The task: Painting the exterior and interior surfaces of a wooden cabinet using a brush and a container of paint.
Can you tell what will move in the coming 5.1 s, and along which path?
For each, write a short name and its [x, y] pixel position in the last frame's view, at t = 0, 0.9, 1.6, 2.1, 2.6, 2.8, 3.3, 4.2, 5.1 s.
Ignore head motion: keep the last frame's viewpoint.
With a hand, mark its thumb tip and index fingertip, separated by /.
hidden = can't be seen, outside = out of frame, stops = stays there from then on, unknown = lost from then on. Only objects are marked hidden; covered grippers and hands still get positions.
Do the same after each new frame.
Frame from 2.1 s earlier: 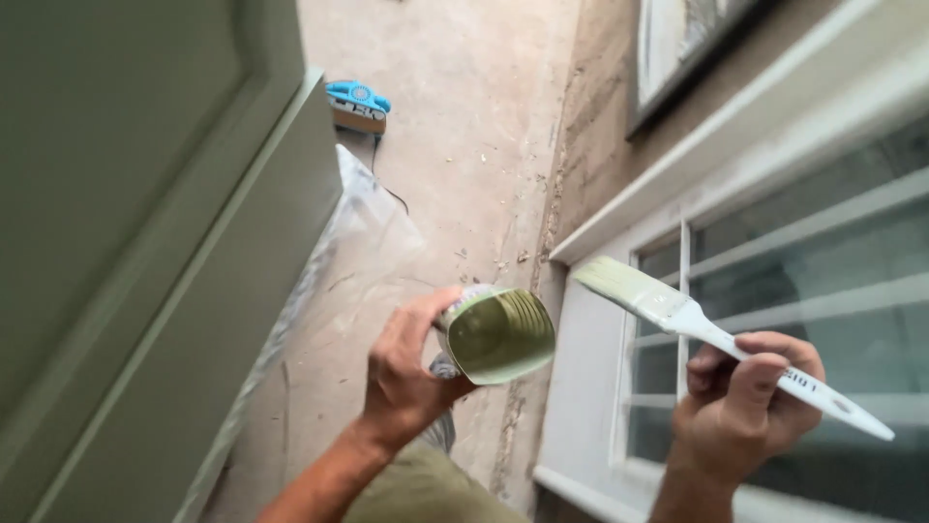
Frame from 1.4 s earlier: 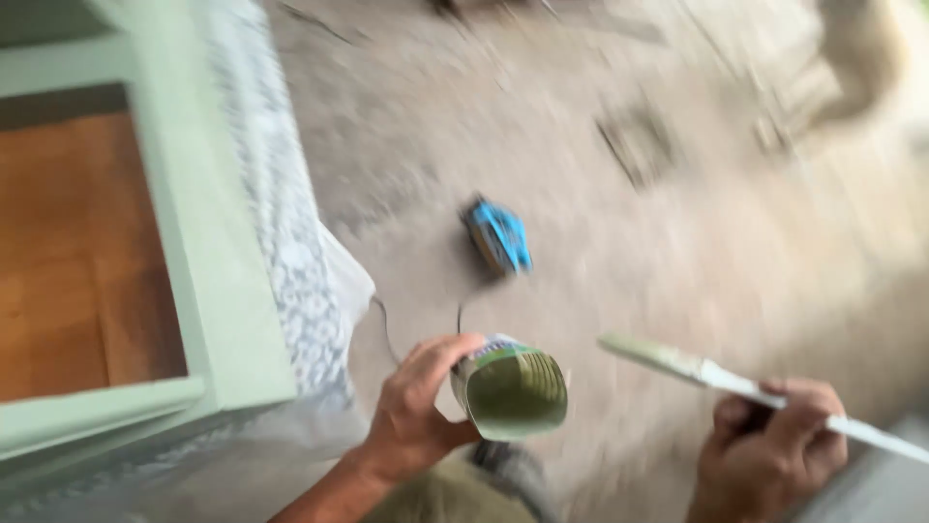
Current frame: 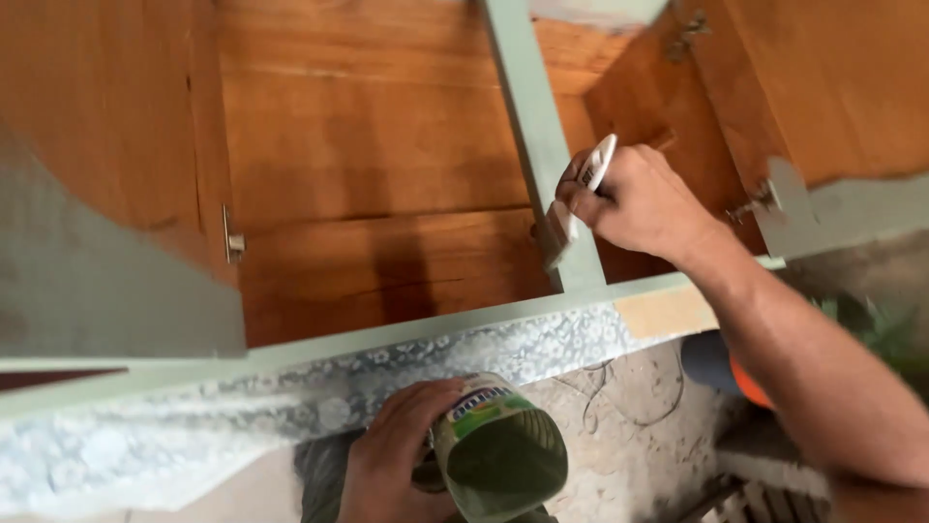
cut plastic paint container with green label: [496, 446] [481, 321] [507, 304] [472, 252] [438, 266] [430, 265] [424, 265] [445, 239] [447, 248]
white-handled paintbrush: [578, 203] [690, 360] [580, 362] [736, 238] [573, 203] [569, 194] [550, 186] [516, 59] outside
left hand: [483, 464]/[456, 390] [481, 359]/[427, 291] [497, 323]/[460, 280] [463, 302]/[413, 230] [447, 314]/[362, 259] [444, 308]/[351, 260] [439, 314]/[351, 262] [434, 284]/[374, 229] [398, 272]/[385, 243]
right hand: [571, 193]/[578, 203] [626, 362]/[632, 337] [534, 387]/[543, 344] [712, 231]/[710, 231] [581, 196]/[560, 205] [592, 197]/[556, 203] [551, 185]/[531, 187] [515, 56]/[510, 66] outside

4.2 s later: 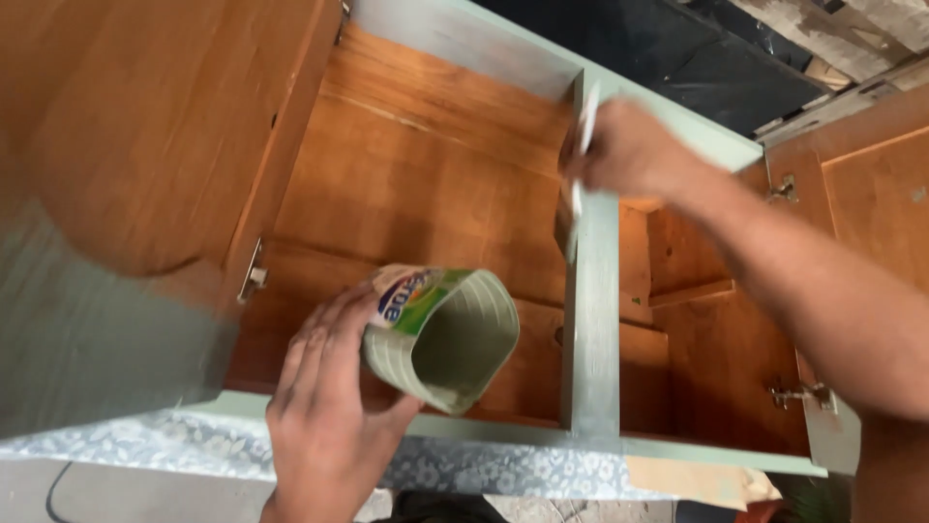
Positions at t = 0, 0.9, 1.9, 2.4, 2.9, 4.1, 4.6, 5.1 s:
cut plastic paint container with green label: [440, 334] [445, 336] [438, 342] [414, 340] [416, 349] [433, 363] [427, 363] [423, 365]
white-handled paintbrush: [578, 171] [588, 48] [716, 36] [691, 118] [611, 69] [527, 61] [505, 25] outside
left hand: [415, 374]/[369, 304] [386, 345]/[385, 309] [379, 359]/[381, 318] [378, 381]/[356, 314] [345, 354]/[357, 324] [368, 379]/[367, 348] [373, 389]/[357, 356] [375, 394]/[358, 356]
right hand: [577, 169]/[570, 176] [600, 35]/[590, 47] [723, 24]/[714, 45] [706, 108]/[708, 115] [604, 76]/[599, 68] [544, 65]/[550, 71] [508, 30]/[524, 35] outside

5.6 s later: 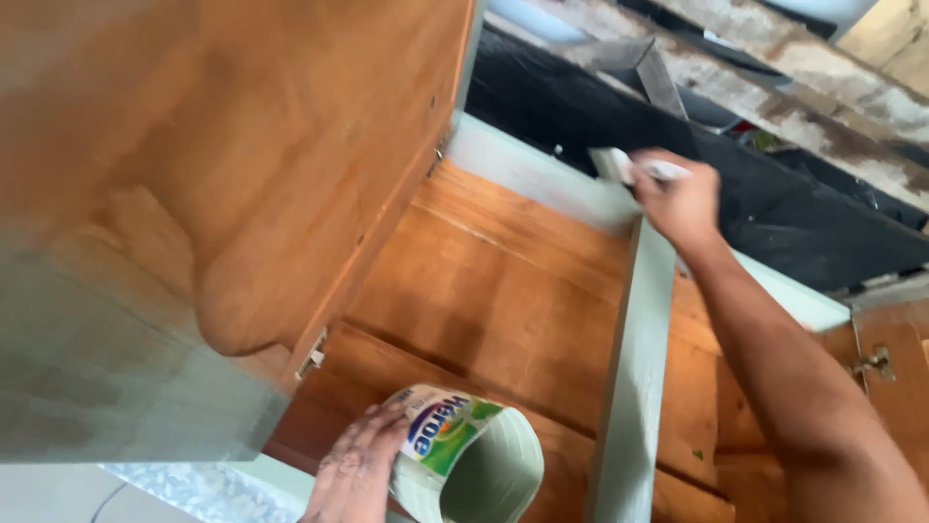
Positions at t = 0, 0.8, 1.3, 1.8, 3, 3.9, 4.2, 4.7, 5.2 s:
cut plastic paint container with green label: [463, 455] [457, 441] [460, 436] [440, 440] [429, 510] outside outside outside outside
white-handled paintbrush: [636, 169] [503, 135] [510, 157] [499, 168] [479, 220] [408, 335] [435, 357] [580, 501] [627, 509]
left hand: [399, 459]/[407, 420] [408, 449]/[404, 426] [414, 443]/[406, 420] [397, 456]/[387, 427] [368, 513]/[377, 464] outside outside outside outside
right hand: [634, 166]/[632, 166] [506, 138]/[498, 131] [508, 158]/[504, 152] [499, 168]/[495, 161] [494, 225]/[494, 226] [431, 327]/[420, 333] [463, 347]/[462, 353] [567, 493]/[618, 520] [627, 510]/outside

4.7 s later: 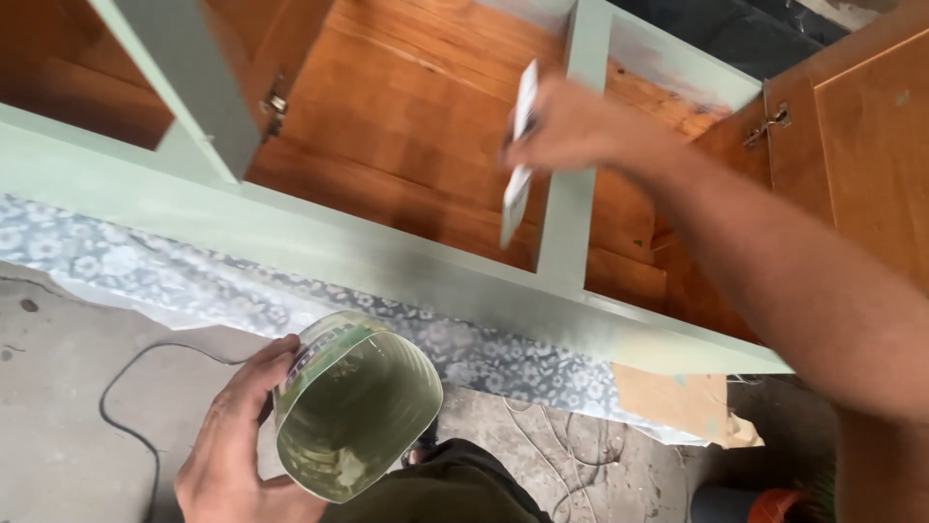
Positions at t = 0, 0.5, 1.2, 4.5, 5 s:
cut plastic paint container with green label: [356, 405] [355, 392] [405, 195] hidden hidden
white-handled paintbrush: [520, 157] [556, 152] [517, 163] [870, 309] outside
left hand: [346, 444]/[294, 357] [353, 418]/[294, 337] [362, 183]/[350, 155] unknown
right hand: [510, 160]/[549, 155] [557, 155]/[565, 166] [521, 165]/[506, 179] [862, 311]/[864, 308] [907, 351]/[896, 349]

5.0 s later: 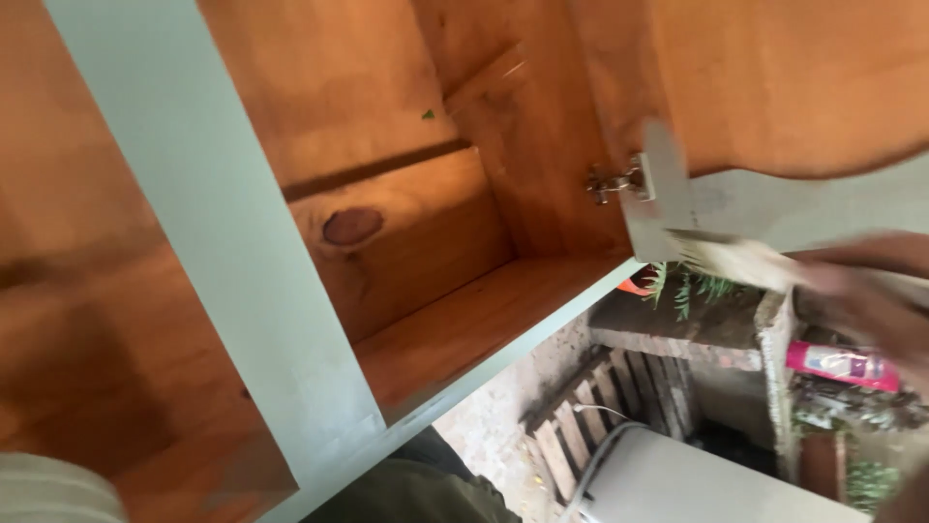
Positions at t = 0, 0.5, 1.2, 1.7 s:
cut plastic paint container with green label: hidden hidden [435, 498] [512, 377]
white-handled paintbrush: [791, 272] [705, 429] [730, 476] [753, 390]
right hand: [756, 271]/[742, 258] [692, 413]/[676, 403] [803, 513]/[703, 427] [820, 403]/[790, 397]

